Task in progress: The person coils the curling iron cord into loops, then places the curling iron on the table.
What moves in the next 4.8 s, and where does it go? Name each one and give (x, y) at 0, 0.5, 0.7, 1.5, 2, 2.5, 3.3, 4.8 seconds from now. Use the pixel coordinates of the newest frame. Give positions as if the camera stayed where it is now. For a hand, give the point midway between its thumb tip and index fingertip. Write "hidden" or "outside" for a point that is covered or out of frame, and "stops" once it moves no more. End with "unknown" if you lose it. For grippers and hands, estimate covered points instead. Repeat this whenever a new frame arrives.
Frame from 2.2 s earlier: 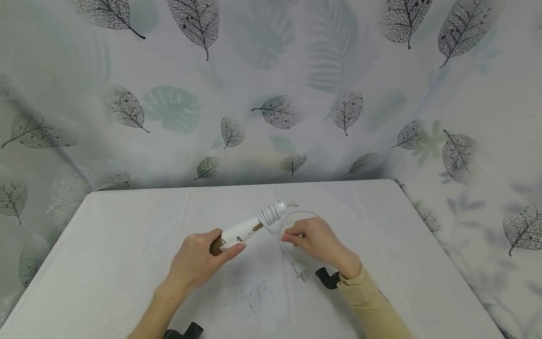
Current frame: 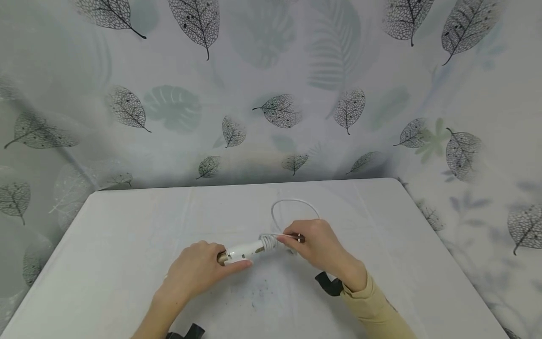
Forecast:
white curling iron with cord: (249, 250) (242, 237) (241, 236) (222, 215) (234, 219) (250, 232) (276, 265) (265, 266)
left hand: (237, 268) (230, 258) (230, 257) (212, 240) (219, 242) (237, 255) (255, 282) (248, 283)

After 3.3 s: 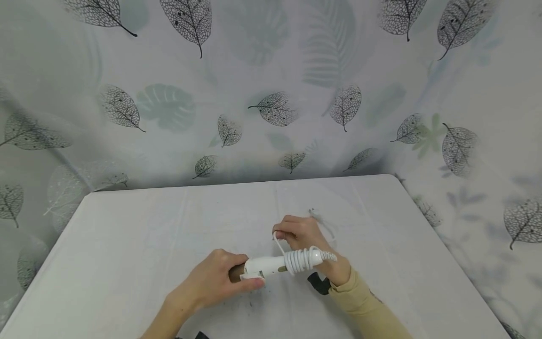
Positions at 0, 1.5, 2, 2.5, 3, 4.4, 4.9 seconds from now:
white curling iron with cord: (273, 265) (261, 265) (253, 251) (246, 236) (235, 223) (260, 249) (268, 261)
left hand: (251, 282) (245, 283) (242, 271) (236, 258) (222, 248) (246, 269) (249, 282)
right hand: (277, 234) (283, 235) (276, 241) (271, 244) (276, 236) (288, 230) (287, 229)

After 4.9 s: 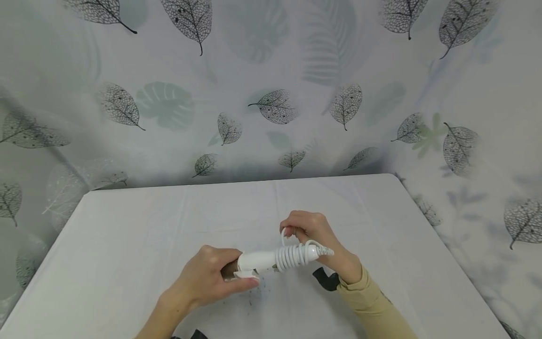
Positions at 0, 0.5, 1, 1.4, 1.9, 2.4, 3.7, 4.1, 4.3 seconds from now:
white curling iron with cord: (268, 260) (272, 270) (270, 271) (266, 267) (257, 255) (250, 239) (247, 228) (251, 235) (252, 239)
left hand: (249, 281) (251, 290) (247, 288) (246, 284) (245, 274) (239, 262) (233, 254) (239, 258) (242, 260)
right hand: (287, 228) (286, 233) (287, 238) (284, 241) (278, 246) (275, 245) (276, 247) (286, 235) (289, 232)

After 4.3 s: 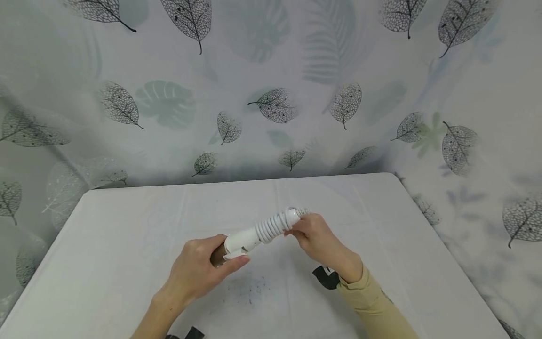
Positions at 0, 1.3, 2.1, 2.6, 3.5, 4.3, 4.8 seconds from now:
white curling iron with cord: (252, 237) (268, 272) (268, 273) (265, 268) (249, 238) (239, 223) (244, 228)
left hand: (241, 258) (244, 291) (245, 289) (245, 285) (236, 261) (227, 249) (232, 253)
right hand: (288, 231) (283, 231) (281, 233) (279, 236) (273, 241) (272, 243) (271, 252)

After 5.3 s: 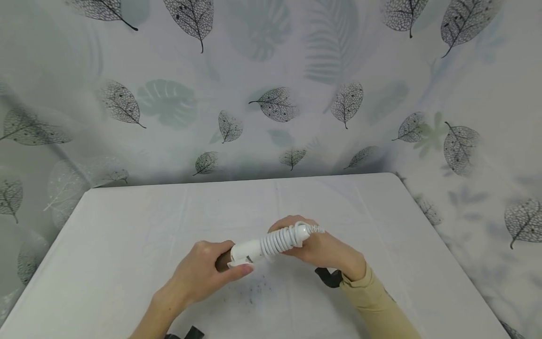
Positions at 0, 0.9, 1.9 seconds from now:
white curling iron with cord: (258, 248) (269, 279) (265, 270)
left hand: (242, 269) (245, 294) (244, 284)
right hand: (277, 246) (281, 259) (284, 251)

